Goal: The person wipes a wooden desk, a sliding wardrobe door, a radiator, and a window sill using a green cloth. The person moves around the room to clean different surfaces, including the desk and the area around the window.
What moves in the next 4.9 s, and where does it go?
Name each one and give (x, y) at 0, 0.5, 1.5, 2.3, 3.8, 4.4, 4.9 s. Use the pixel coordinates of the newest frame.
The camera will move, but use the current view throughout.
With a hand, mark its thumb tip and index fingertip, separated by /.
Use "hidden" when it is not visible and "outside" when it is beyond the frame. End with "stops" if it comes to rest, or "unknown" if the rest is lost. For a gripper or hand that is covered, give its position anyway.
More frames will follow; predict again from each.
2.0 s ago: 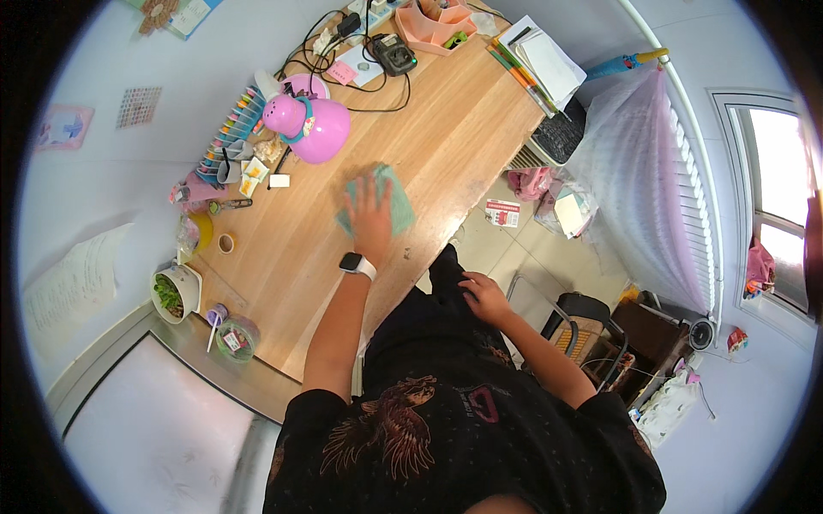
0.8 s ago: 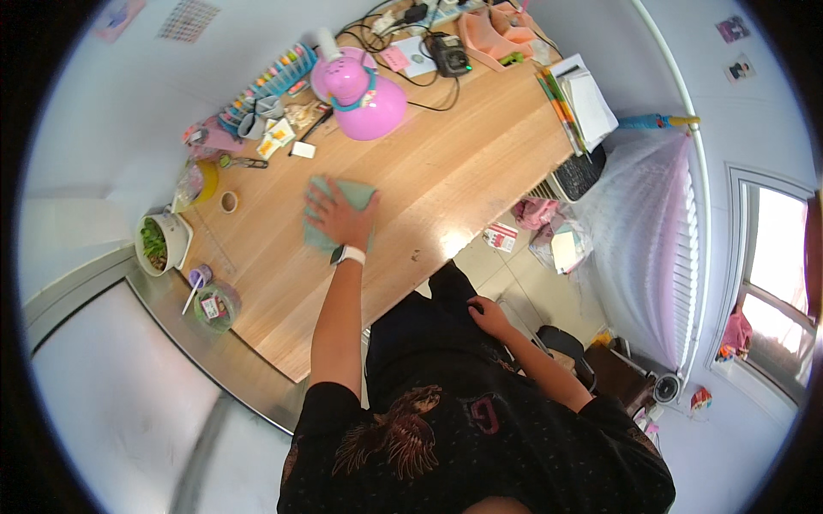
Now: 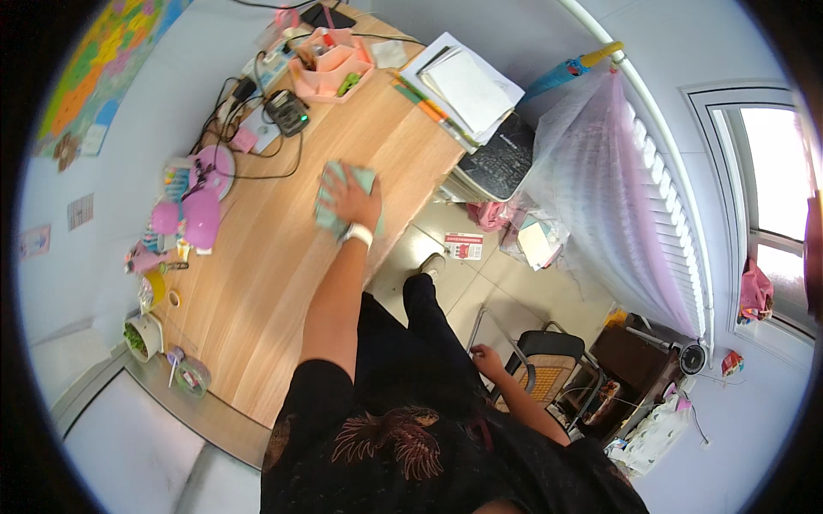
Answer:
green cloth: (346, 199) (362, 246) (634, 23) hidden (738, 102) (724, 186) (716, 138)
left hand: (377, 180)/(340, 162) (393, 245)/(368, 216) (642, 28)/(639, 6) unknown
right hand: (472, 355)/(470, 350) (487, 347)/(484, 344) (490, 284)/(486, 282) (489, 282)/(485, 282) (508, 281)/(503, 282) (513, 310)/(508, 311) (531, 317)/(525, 319)

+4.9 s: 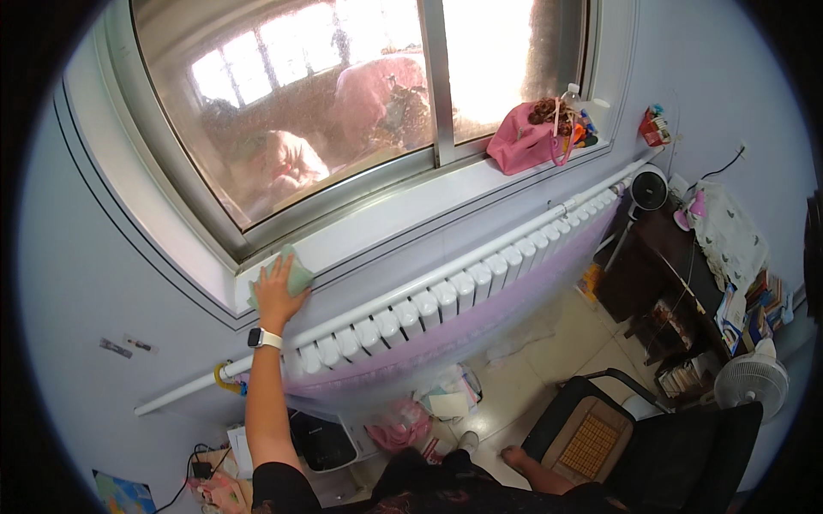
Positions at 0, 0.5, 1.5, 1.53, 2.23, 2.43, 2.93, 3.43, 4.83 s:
green cloth: (282, 276) (385, 231) (400, 214) (417, 208) (388, 225) (387, 226) (442, 201) (329, 258) (508, 238)
left hand: (304, 291)/(288, 255) (415, 238)/(406, 208) (425, 217)/(404, 201) (442, 212)/(422, 194) (407, 241)/(402, 209) (409, 240)/(402, 208) (470, 215)/(460, 185) (366, 261)/(336, 239) (526, 247)/(519, 224)
right hand: (497, 452)/(500, 454) (502, 456)/(504, 464) (526, 427)/(522, 439) (525, 426)/(521, 438) (557, 408)/(557, 407) (559, 407)/(557, 404) (561, 391)/(561, 394) (557, 360)/(559, 362) (577, 327)/(578, 336)

